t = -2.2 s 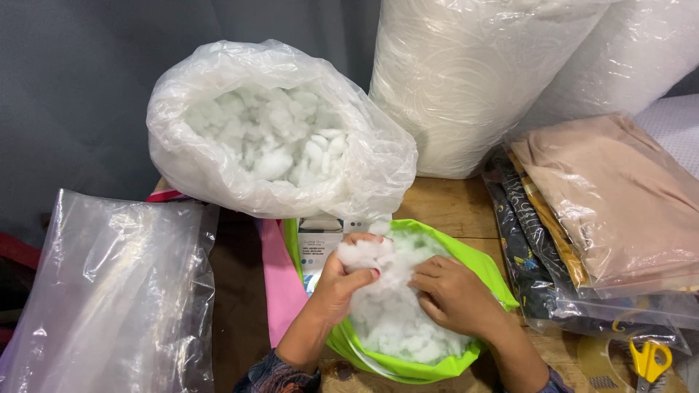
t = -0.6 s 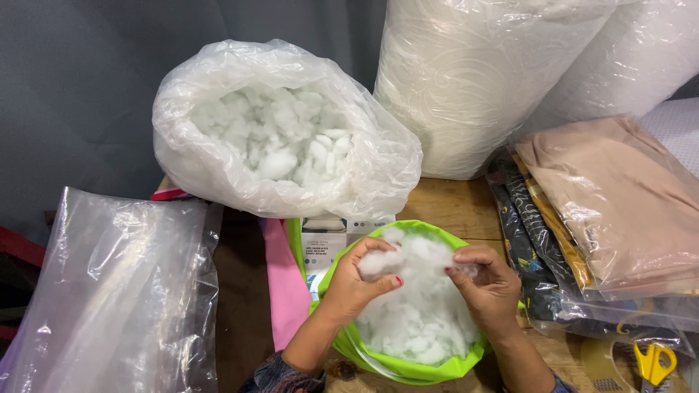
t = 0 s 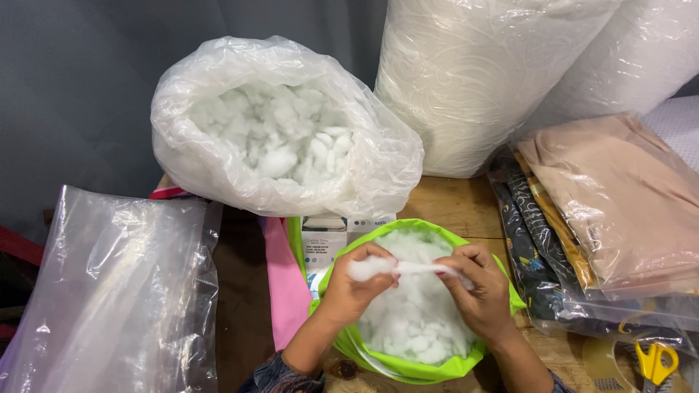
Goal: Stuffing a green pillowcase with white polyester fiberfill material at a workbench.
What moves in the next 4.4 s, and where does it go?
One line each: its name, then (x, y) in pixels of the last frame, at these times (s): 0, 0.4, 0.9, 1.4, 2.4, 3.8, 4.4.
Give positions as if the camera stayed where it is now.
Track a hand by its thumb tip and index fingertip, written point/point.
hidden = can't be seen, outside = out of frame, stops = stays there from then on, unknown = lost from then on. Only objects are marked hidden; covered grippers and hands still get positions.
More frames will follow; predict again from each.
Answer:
white fiberfill clump: (393, 267) (338, 244) (369, 254) (369, 254) (388, 267) (389, 269) (379, 257)
left hand: (396, 277)/(392, 265) (370, 253)/(361, 241) (392, 270)/(386, 253) (392, 272)/(391, 252) (398, 289)/(403, 244) (395, 288)/(401, 249) (386, 273)/(399, 263)
right hand: (440, 271)/(434, 263) (488, 248)/(487, 239) (430, 264)/(429, 260) (431, 270)/(425, 254) (434, 273)/(433, 247) (436, 280)/(432, 261) (460, 267)/(463, 259)

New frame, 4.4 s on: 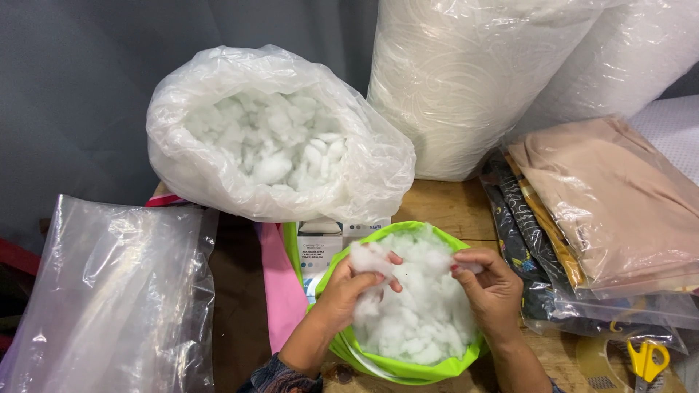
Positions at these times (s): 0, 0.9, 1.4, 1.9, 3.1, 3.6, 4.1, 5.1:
white fiberfill clump: (374, 260) (401, 287) (402, 272) (403, 272) (365, 272) (379, 271) (380, 281) hidden
left hand: (381, 276)/(394, 266) (399, 303)/(406, 265) (405, 285)/(402, 275) (401, 278)/(397, 273) (376, 261)/(366, 260) (392, 275)/(389, 269) (401, 290)/(403, 264) (404, 276)/(406, 258)
right hand: (453, 269)/(456, 261) (410, 299)/(411, 272) (434, 293)/(439, 255) (440, 283)/(438, 276) (465, 289)/(459, 285) (440, 304)/(425, 277) (474, 272)/(475, 255) (449, 278)/(442, 269)

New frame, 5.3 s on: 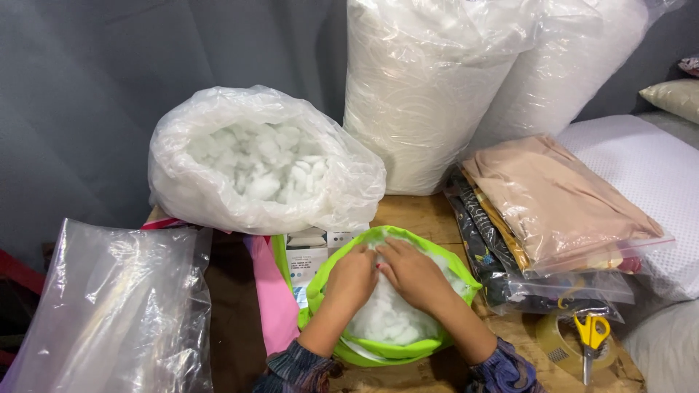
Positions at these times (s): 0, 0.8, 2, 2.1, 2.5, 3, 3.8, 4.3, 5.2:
small white fiberfill tuft: hidden hidden (342, 370) (342, 370) (329, 385) (349, 377) hidden hidden hidden
left hand: (374, 273)/(375, 258) (363, 238)/(368, 233) (360, 248)/(378, 241) (360, 263)/(372, 253) (323, 389)/(332, 368) (346, 380)/(349, 373) (390, 273)/(386, 257) (388, 281)/(380, 257) (373, 307)/(381, 274)
right hand: (382, 265)/(379, 250) (368, 298)/(370, 270) (365, 313)/(358, 314) (373, 314)/(364, 314) (350, 390)/(336, 373) (365, 374)/(362, 370) (398, 275)/(397, 262) (395, 285)/(403, 259) (395, 319)/(395, 269)

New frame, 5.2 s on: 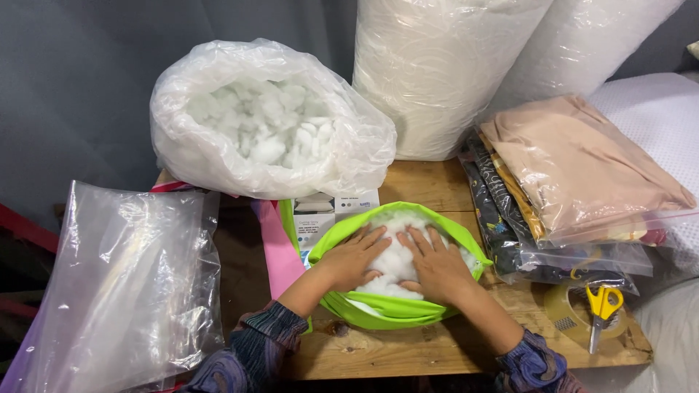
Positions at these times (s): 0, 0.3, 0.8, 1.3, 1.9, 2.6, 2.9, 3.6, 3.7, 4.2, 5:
left hand: (380, 275)/(389, 242) (384, 264)/(393, 237) (379, 247)/(393, 239) (373, 247)/(388, 246) (371, 238)/(386, 237) (391, 222)/(400, 215) (409, 244)/(411, 233) (392, 281)/(389, 234) (396, 277)/(388, 234) (397, 252)/(393, 222) (317, 162)/(307, 133)
right hand: (401, 287)/(403, 237) (403, 276)/(402, 235) (379, 293)/(379, 290) (361, 294)/(360, 299) (358, 301)/(360, 302) (422, 144)/(424, 144) (437, 134)/(434, 124) (406, 264)/(397, 229) (407, 263)/(396, 227) (399, 252)/(400, 220) (330, 165)/(325, 142)

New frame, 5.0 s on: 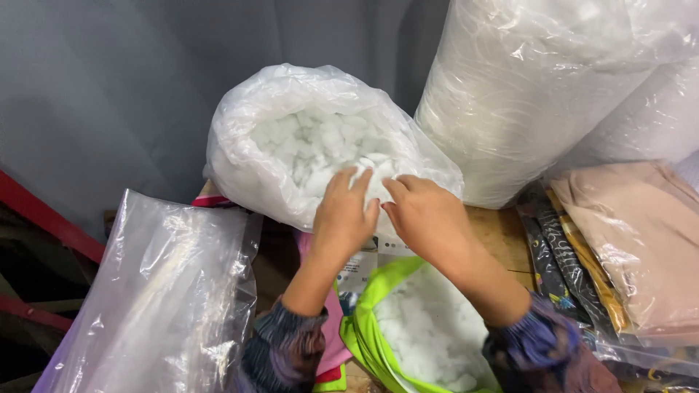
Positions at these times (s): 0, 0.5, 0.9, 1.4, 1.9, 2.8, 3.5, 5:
white fiberfill clump: hidden (370, 180) (401, 181) (442, 268) (435, 275) (447, 287) (424, 271) (436, 288)
left hand: (377, 206)/(371, 173) (360, 183)/(361, 185) (418, 187)/(388, 156) (447, 277)/(445, 259) (432, 277)/(433, 268) (441, 300)/(451, 271) (434, 277)/(428, 256) (445, 296)/(442, 289)
right hand: (391, 210)/(389, 186) (382, 184)/(375, 177) (412, 191)/(399, 179) (472, 277)/(471, 261) (487, 290)/(476, 268) (468, 306)/(475, 284) (497, 286)/(511, 264) (474, 304)/(472, 283)

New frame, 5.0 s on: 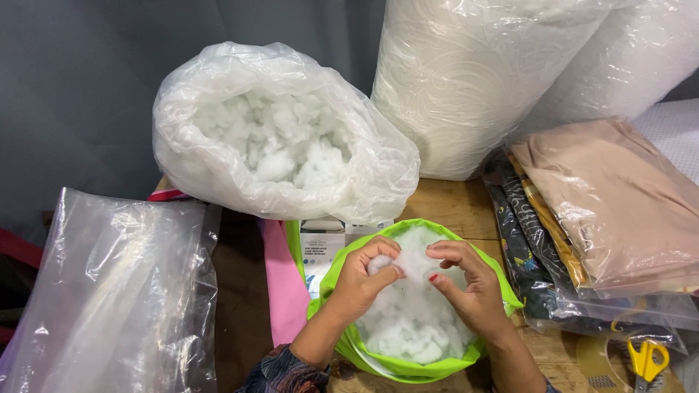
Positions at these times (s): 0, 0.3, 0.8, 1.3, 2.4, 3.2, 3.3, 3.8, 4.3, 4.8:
white fiberfill clump: (393, 264) (402, 267) (390, 258) (395, 263) (407, 269) (396, 261) (400, 264) hidden hidden hidden
left hand: (403, 271)/(399, 264) (402, 270)/(401, 263) (394, 258)/(383, 258) (403, 273)/(404, 245) (400, 281)/(412, 250) (393, 270)/(396, 244) (397, 274)/(401, 248) (367, 252)/(361, 237) (364, 252)/(363, 249) (407, 312)/(402, 269)
right hand: (431, 276)/(428, 255) (456, 259)/(453, 256) (432, 288)/(424, 271) (432, 291)/(436, 273) (426, 277)/(427, 268) (451, 273)/(446, 258) (434, 284)/(437, 258) (415, 259)/(409, 256) (362, 295)/(364, 276) (404, 299)/(401, 263)

